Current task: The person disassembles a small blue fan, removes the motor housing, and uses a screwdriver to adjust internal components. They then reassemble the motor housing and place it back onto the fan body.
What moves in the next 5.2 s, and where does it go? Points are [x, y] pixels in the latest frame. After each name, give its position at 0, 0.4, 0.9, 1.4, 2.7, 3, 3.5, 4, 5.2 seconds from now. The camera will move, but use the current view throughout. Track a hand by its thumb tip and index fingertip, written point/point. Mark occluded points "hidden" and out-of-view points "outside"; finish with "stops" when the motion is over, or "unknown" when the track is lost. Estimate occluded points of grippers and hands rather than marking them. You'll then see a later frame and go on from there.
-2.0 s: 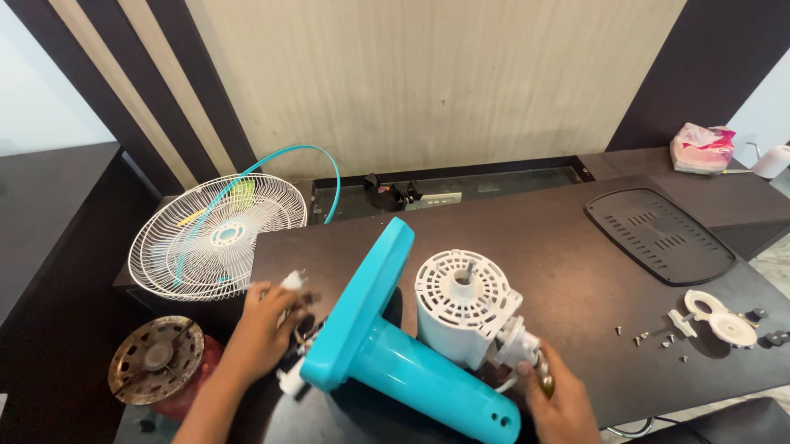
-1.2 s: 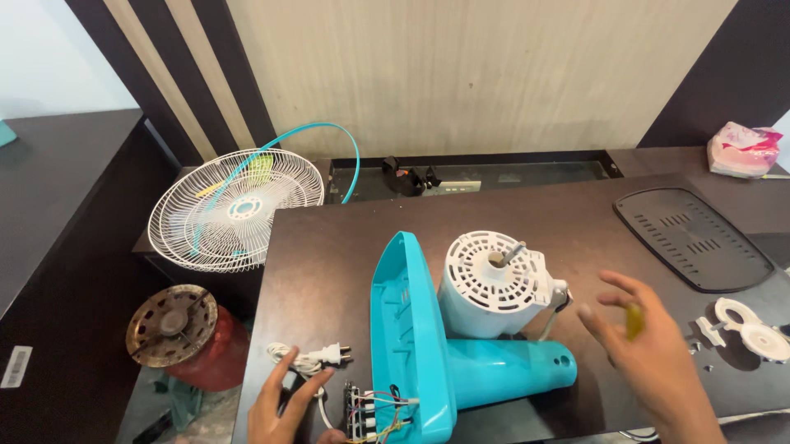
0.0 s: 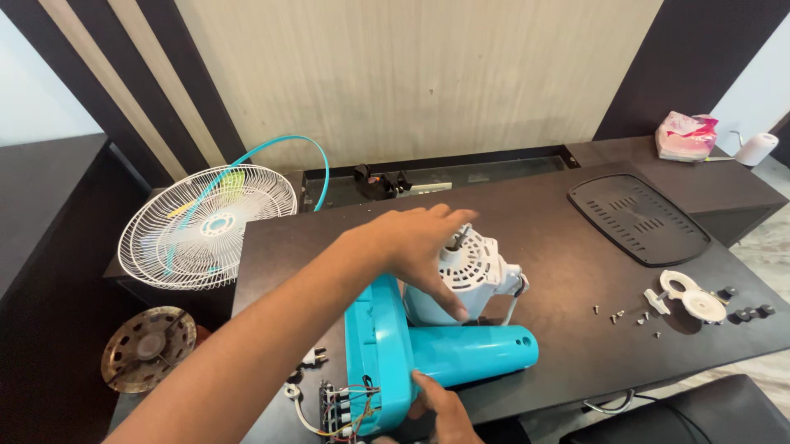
blue fan base with stand: [413, 355] [399, 353] [402, 339] [436, 323] [513, 238] [511, 242] [497, 233] stops
white fan motor housing: [462, 276] [449, 272] [428, 255] [389, 232] [340, 293] [335, 298] [345, 300] [356, 302] [347, 318]
yellow screwdriver: hidden hidden hidden hidden hidden hidden [621, 379] [566, 348] [624, 362]
white power cord with plug: [306, 361] [306, 361] [306, 361] [332, 429] [569, 334] [574, 330] stops
left hand: [452, 321]/[468, 215] [453, 286]/[453, 229] [431, 265]/[435, 212] [383, 247]/[392, 193] [342, 324]/[348, 238] [359, 333]/[331, 249] [392, 315]/[321, 259] [394, 307]/[327, 271] [358, 293]/[366, 287]
right hand: [398, 425]/[401, 388] [397, 441]/[416, 404] outside/[302, 412] outside/[423, 436] [525, 264]/[523, 248] [551, 244]/[553, 228] [657, 347]/[609, 327] [547, 331]/[553, 311] [614, 357]/[610, 340]

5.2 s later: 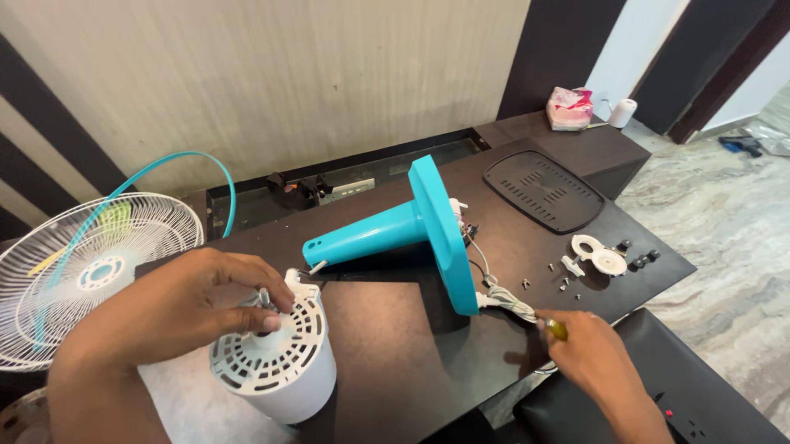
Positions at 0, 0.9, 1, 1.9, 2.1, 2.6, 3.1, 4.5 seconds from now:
white fan motor housing: [276, 353] [267, 368] [263, 370] [282, 379] [282, 379] [285, 364] [273, 344] [278, 348]
yellow screwdriver: [554, 328] [546, 279] [551, 280] [401, 364] [374, 364] [375, 379] hidden hidden
left hand: [280, 327]/[289, 317] [279, 318]/[290, 324] [270, 316]/[290, 326] [292, 361]/[277, 350] [297, 371]/[282, 356] [286, 369]/[278, 354] [281, 372]/[278, 369] [276, 368]/[281, 391]
right hand: [545, 326]/[539, 310] [536, 291]/[541, 273] [544, 293]/[549, 275] [369, 357]/[361, 336] [351, 365]/[337, 343] [364, 377]/[337, 353] [362, 398]/[346, 380] [372, 425]/[368, 410]

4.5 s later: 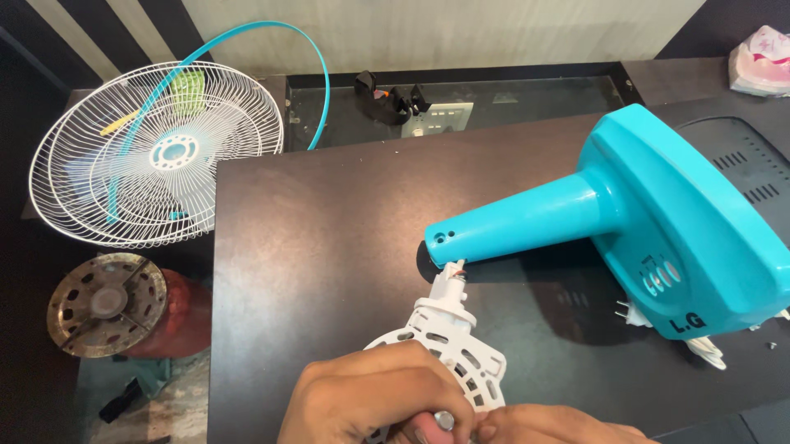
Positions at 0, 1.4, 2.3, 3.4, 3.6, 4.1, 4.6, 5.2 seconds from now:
white fan motor housing: [457, 368] [459, 374] [474, 370] [462, 362] [467, 361] [469, 363] [466, 370] [472, 373]
left hand: [467, 412]/[453, 431] [478, 440]/[473, 443] [490, 442]/[479, 441] outside/[475, 439] outside/[483, 443] outside outside/[479, 442] outside
right hand: outside/[500, 432] [507, 400]/[530, 383] [505, 425]/[532, 415] outside/[518, 438] [508, 443]/[508, 428] [522, 428]/[526, 420] [491, 443]/[499, 422] [508, 440]/[504, 414]

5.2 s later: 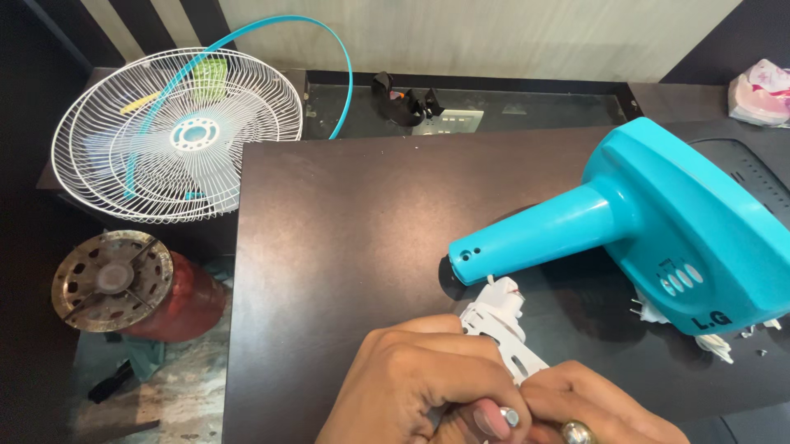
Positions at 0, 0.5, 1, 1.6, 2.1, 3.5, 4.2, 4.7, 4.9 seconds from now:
yellow screwdriver: [574, 433] [569, 434] [567, 437] [563, 438] hidden hidden [638, 428] hidden hidden
left hand: [528, 419]/[507, 423] [534, 424]/[501, 426] [525, 425]/[508, 425] [523, 422]/[498, 433] [517, 427]/[496, 428] [505, 417]/[480, 429] [523, 411]/[495, 427] [513, 403]/[496, 420] [515, 411]/[499, 427]
right hand: [518, 426]/[514, 402] [512, 425]/[510, 403] [511, 423]/[513, 411] [516, 430]/[507, 410] [503, 425]/[518, 415] [505, 418]/[511, 409] [551, 422]/[543, 393] outside/[516, 410] outside/[527, 427]

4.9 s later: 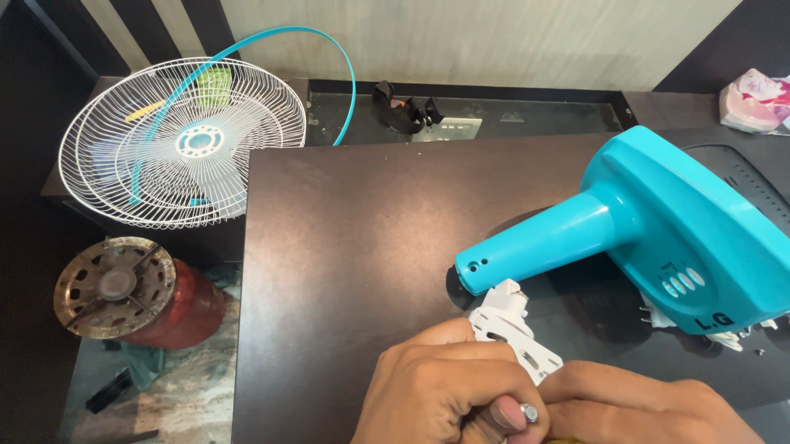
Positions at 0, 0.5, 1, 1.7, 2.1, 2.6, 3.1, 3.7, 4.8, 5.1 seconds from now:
white fan motor housing: [518, 347] [519, 348] [522, 348] [520, 347] [520, 348] [516, 342] [516, 341] [519, 343] [534, 375] [532, 370]
yellow screwdriver: hidden hidden hidden hidden hidden [563, 437] [562, 437] [560, 438] [660, 357] [690, 408]
right hand: outside/[544, 429] outside/[554, 426] outside/[543, 428] [544, 441]/[543, 411] [544, 442]/[540, 405] [543, 434]/[534, 404] outside/[528, 407] [530, 423]/[535, 400] [640, 381]/[617, 347] [704, 411]/[678, 370]

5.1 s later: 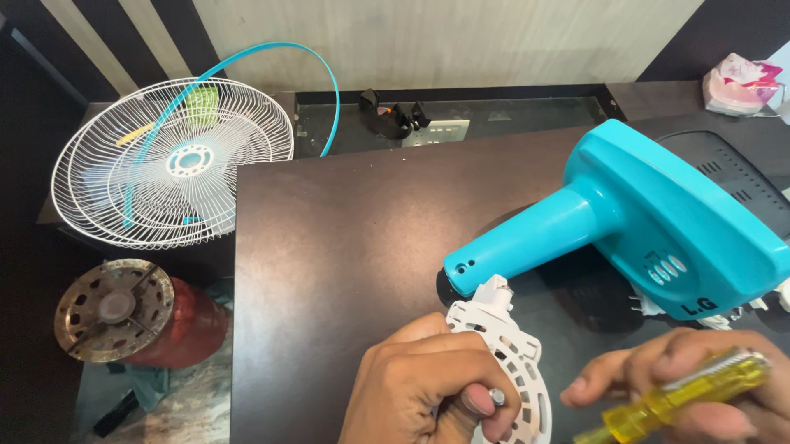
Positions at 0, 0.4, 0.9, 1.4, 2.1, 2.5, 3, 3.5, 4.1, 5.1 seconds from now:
white fan motor housing: [509, 368] [505, 367] [513, 370] [515, 367] [511, 349] [505, 357] [507, 363] [501, 362] [496, 364] [507, 359]
yellow screwdriver: [673, 397] [646, 388] [649, 438] [633, 435] [624, 372] [616, 387] [614, 389] [619, 386] [618, 386] [624, 418]
left hand: [522, 399]/[496, 419] [524, 416]/[499, 418] [513, 412]/[497, 428] [514, 408]/[500, 421] [511, 430]/[514, 410] [503, 413]/[493, 411] [515, 419]/[496, 411] [493, 415]/[498, 412] [487, 418]/[492, 418] [524, 407]/[498, 416]
right hand: [687, 399]/[660, 360] [666, 398]/[638, 358] [651, 400]/[591, 422] [654, 411]/[599, 383] [646, 379]/[622, 315] [643, 389]/[613, 336] [638, 387]/[605, 335] [641, 388]/[610, 330] [637, 387]/[609, 327] [608, 441]/[596, 356]

